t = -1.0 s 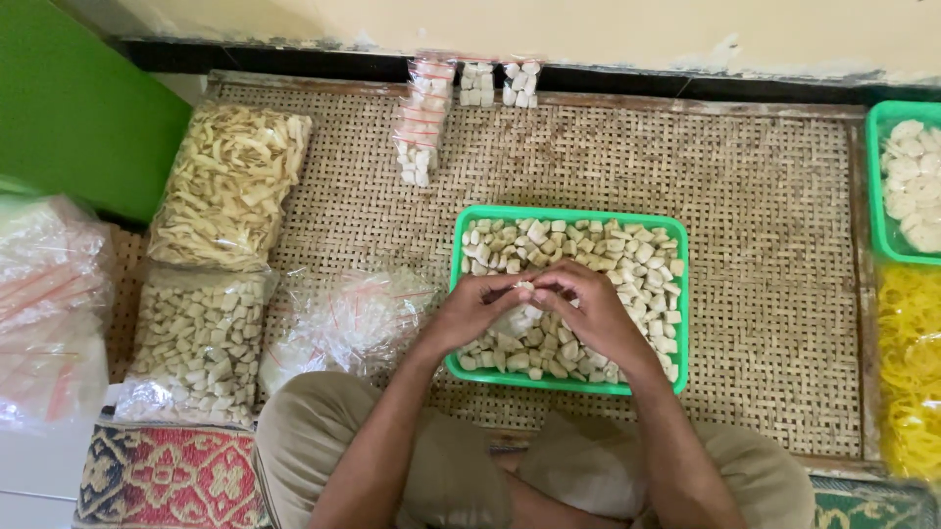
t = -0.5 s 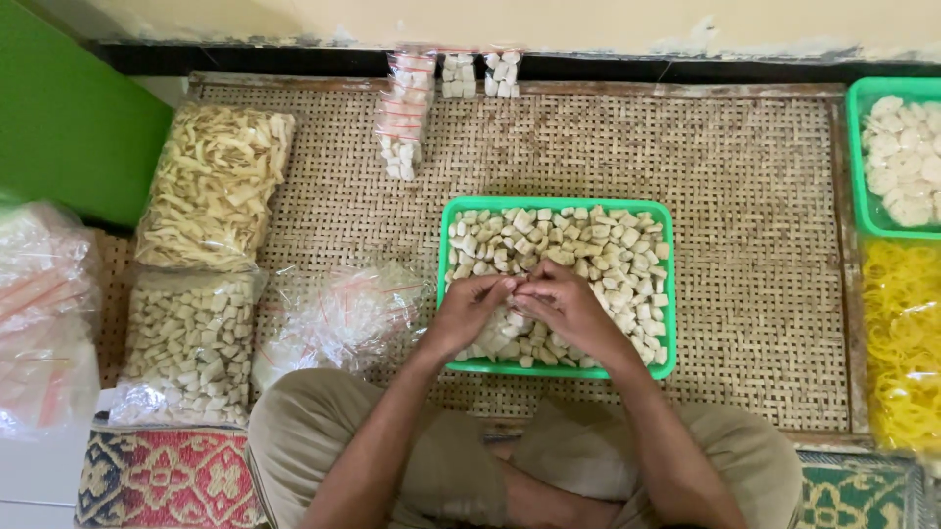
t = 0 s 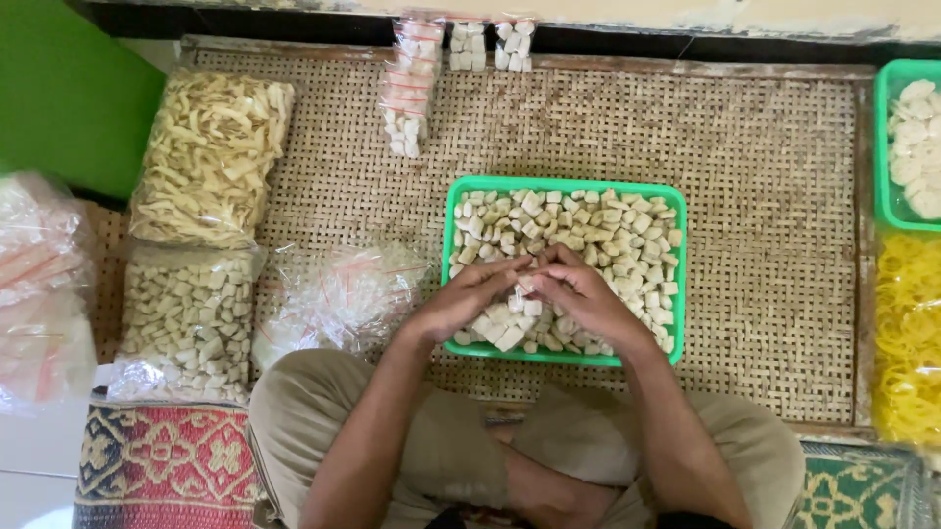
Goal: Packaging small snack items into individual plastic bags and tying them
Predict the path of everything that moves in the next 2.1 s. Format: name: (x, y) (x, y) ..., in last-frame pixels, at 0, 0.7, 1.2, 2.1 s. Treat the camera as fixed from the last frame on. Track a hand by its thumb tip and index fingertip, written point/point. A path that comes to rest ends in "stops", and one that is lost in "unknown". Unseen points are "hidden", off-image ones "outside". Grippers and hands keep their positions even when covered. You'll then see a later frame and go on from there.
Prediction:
left hand: (507, 270)/(523, 257) (506, 279)/(517, 251) (500, 268)/(515, 241) (517, 307)/(524, 284)
right hand: (530, 285)/(519, 292) (524, 286)/(523, 309) (510, 290)/(509, 284) (526, 291)/(508, 277)

